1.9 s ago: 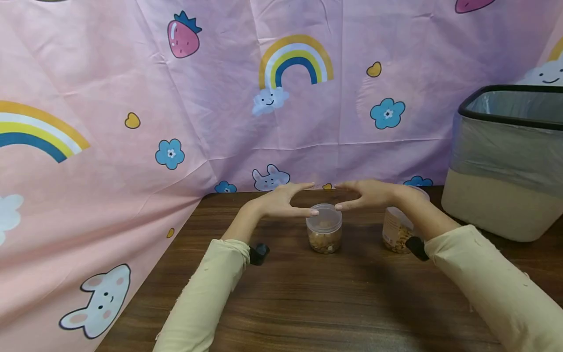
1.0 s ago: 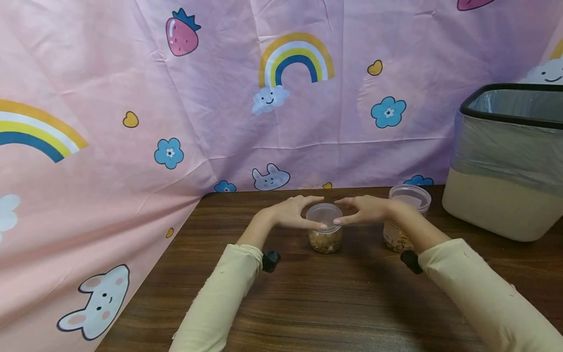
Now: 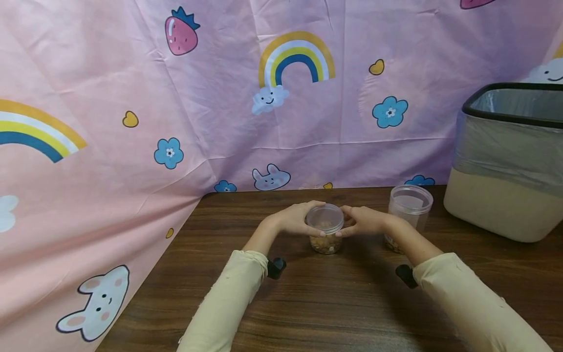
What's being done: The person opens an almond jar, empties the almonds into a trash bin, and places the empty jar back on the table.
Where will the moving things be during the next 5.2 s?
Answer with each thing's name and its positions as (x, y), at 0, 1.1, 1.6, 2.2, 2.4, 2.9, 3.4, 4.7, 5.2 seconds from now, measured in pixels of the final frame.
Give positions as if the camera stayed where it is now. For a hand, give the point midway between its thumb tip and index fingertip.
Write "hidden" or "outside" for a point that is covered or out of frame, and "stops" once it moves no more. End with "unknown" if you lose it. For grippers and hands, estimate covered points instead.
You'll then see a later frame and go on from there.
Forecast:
short clear plastic almond jar: (325, 234) (325, 229) (331, 227) (335, 226) (335, 225) (332, 219) (334, 213) (343, 213) (345, 212)
left hand: (317, 218) (314, 214) (320, 214) (320, 219) (320, 219) (315, 214) (313, 209) (320, 205) (318, 201)
right hand: (326, 222) (324, 217) (324, 217) (324, 217) (325, 216) (324, 216) (320, 212) (329, 210) (331, 209)

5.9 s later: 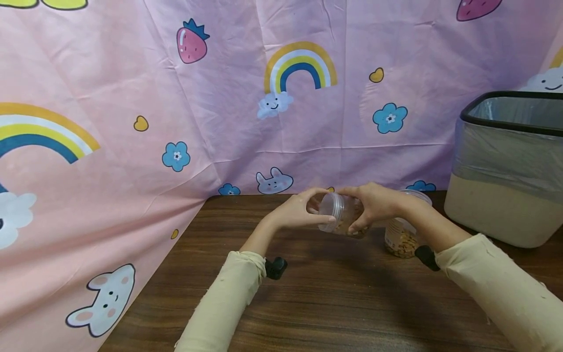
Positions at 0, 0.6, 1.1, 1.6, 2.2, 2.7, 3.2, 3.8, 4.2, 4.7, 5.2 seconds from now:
round clear plastic jar lid: (331, 212) (332, 211) (332, 213) (332, 213) (331, 214) (327, 215) (318, 217) (313, 233) (313, 236) (310, 238) (304, 242)
left hand: (323, 205) (323, 208) (326, 207) (323, 205) (328, 215) (325, 207) (311, 210) (304, 227) (302, 230) (299, 231) (290, 238)

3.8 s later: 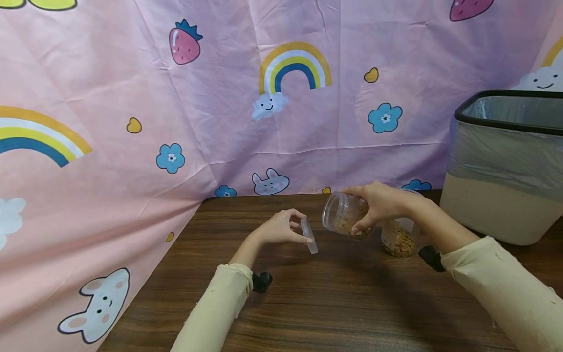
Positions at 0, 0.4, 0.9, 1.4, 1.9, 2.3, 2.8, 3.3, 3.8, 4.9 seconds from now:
short clear plastic almond jar: (347, 214) (347, 214) (346, 213) (347, 214) (346, 215) (347, 215) (347, 215) (348, 212) (349, 200) (380, 168)
round clear plastic jar lid: (309, 235) (309, 238) (306, 240) (300, 243) (298, 249) stops
left hand: (300, 228) (298, 231) (295, 233) (286, 239) (281, 248) (280, 252) (280, 252) (280, 249) (283, 239) (323, 197)
right hand: (337, 210) (337, 211) (336, 210) (338, 210) (337, 211) (338, 211) (338, 211) (340, 209) (340, 195) (370, 164)

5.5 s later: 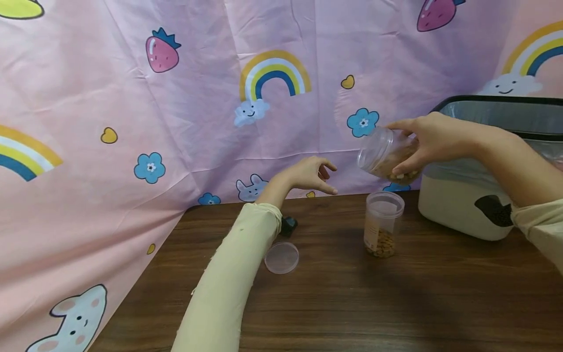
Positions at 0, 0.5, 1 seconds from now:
short clear plastic almond jar: (388, 156) (409, 146) (434, 135)
left hand: (329, 182) (349, 171) (363, 160)
right hand: (378, 150) (400, 138) (424, 125)

